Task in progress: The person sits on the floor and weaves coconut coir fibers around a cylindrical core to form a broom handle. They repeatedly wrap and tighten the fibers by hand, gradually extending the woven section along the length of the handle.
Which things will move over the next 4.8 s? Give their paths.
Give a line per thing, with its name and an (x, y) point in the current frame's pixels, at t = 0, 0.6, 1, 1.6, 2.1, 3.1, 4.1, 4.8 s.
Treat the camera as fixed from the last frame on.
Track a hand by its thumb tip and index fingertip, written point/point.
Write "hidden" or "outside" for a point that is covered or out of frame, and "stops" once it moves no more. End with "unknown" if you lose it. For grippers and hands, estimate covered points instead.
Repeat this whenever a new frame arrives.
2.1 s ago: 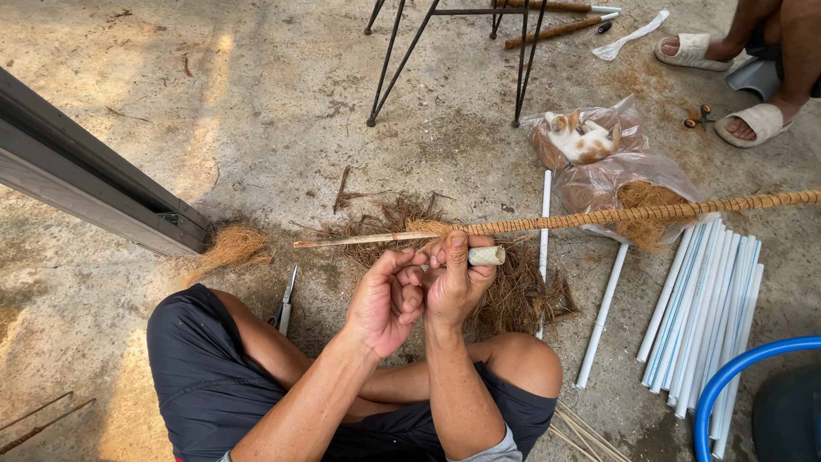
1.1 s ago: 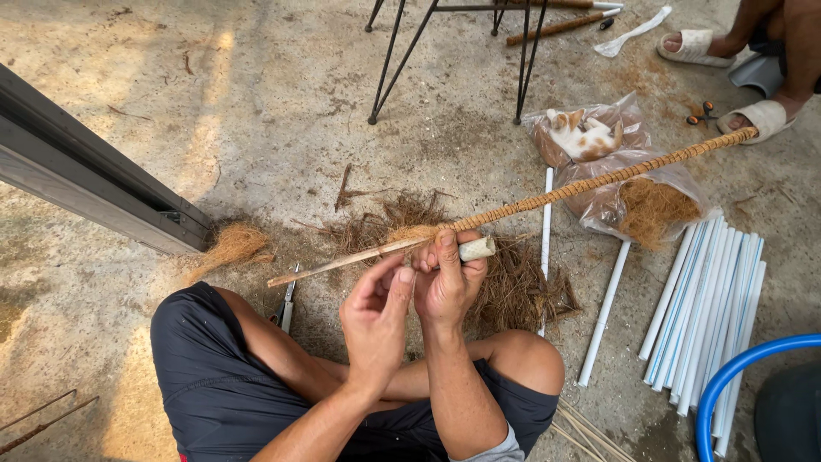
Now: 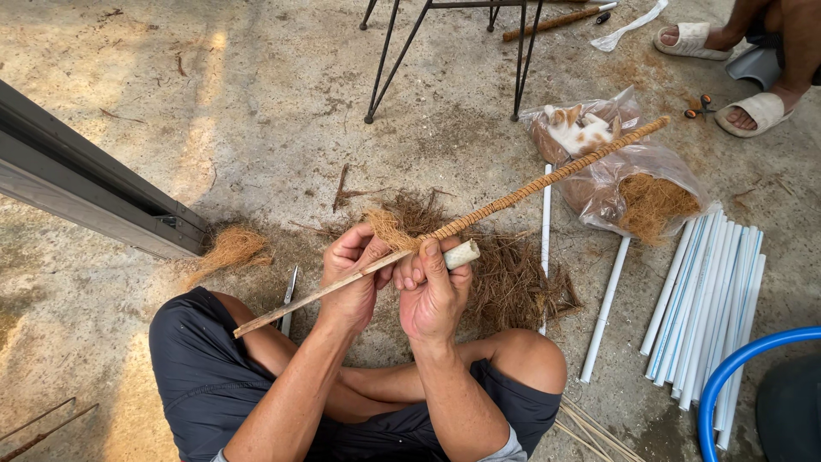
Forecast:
wooden stick wrapped in coir fiber: (455, 227) (429, 231) (422, 234) (428, 237) (455, 237) (513, 238) (521, 223) (522, 222)
small pale tube spool of thread: (460, 254) (453, 246) (446, 251) (444, 260) (447, 271) (450, 265) (461, 252) (462, 252)
left hand: (383, 237)/(390, 235) (402, 278)/(352, 223) (394, 260)/(397, 240) (392, 262)/(396, 239) (399, 271)/(401, 249) (394, 248)/(405, 256) (383, 247)/(395, 246) (402, 264)/(403, 237)
right hand: (435, 245)/(432, 261) (431, 240)/(428, 246) (423, 245)/(419, 254) (422, 252)/(417, 258) (422, 260)/(416, 272) (416, 249)/(419, 257) (429, 240)/(433, 249) (431, 239)/(432, 248)

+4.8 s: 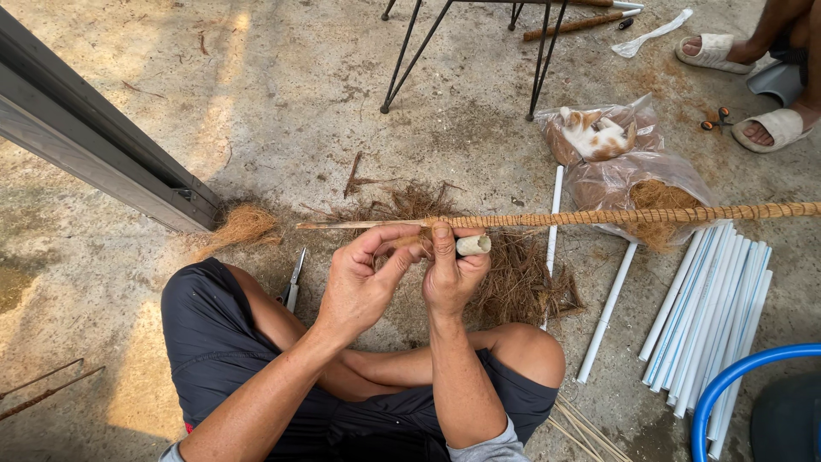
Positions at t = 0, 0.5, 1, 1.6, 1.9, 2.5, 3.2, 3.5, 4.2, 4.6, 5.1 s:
wooden stick wrapped in coir fiber: (536, 219) (534, 210) (528, 207) (528, 207) (521, 205) (508, 193) (448, 226) (451, 239) (463, 226) (506, 248) (468, 232)
small pale tube spool of thread: (473, 245) (468, 245) (462, 246) (462, 247) (460, 249) (462, 244) (428, 260) (432, 267) (454, 271) (476, 265) (469, 280)
left hand: (415, 253)/(417, 226) (412, 261)/(428, 243) (405, 251)/(403, 241) (397, 241)/(394, 241) (400, 235)/(395, 234) (405, 223)/(403, 223) (402, 243)/(390, 213) (409, 274)/(406, 258) (426, 264)/(432, 260) (435, 301)/(443, 292) (412, 289)/(416, 277)
right hand: (444, 231)/(444, 240) (438, 231)/(440, 239) (431, 235)/(433, 244) (431, 234)/(431, 243) (430, 236)/(432, 245) (432, 232)/(434, 243) (408, 248)/(408, 252) (416, 255)/(414, 263) (435, 271)/(434, 266) (460, 278)/(458, 265) (443, 283)/(453, 283)

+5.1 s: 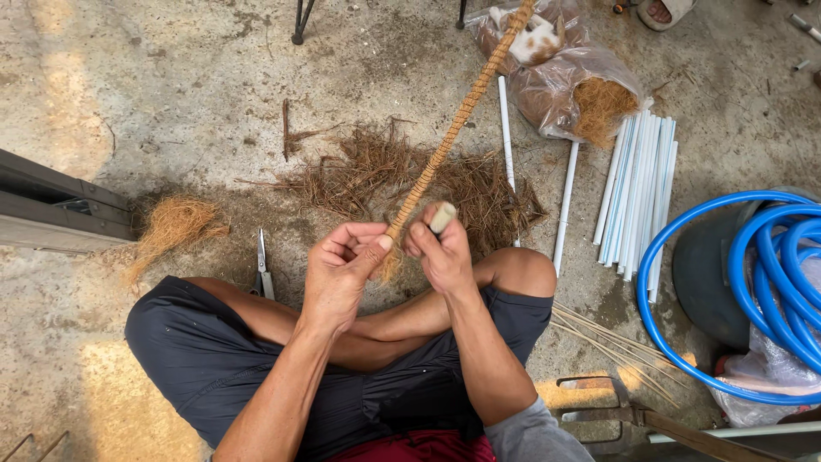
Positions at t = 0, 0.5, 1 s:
wooden stick wrapped in coir fiber: (431, 168) (451, 232) (420, 296)
small pale tube spool of thread: (441, 218) (407, 290) (413, 246)
left hand: (388, 243)/(388, 230) (398, 262)/(409, 237) (365, 277)/(372, 274)
right hand: (417, 228)/(424, 225) (422, 293)/(422, 274) (402, 265)/(410, 247)

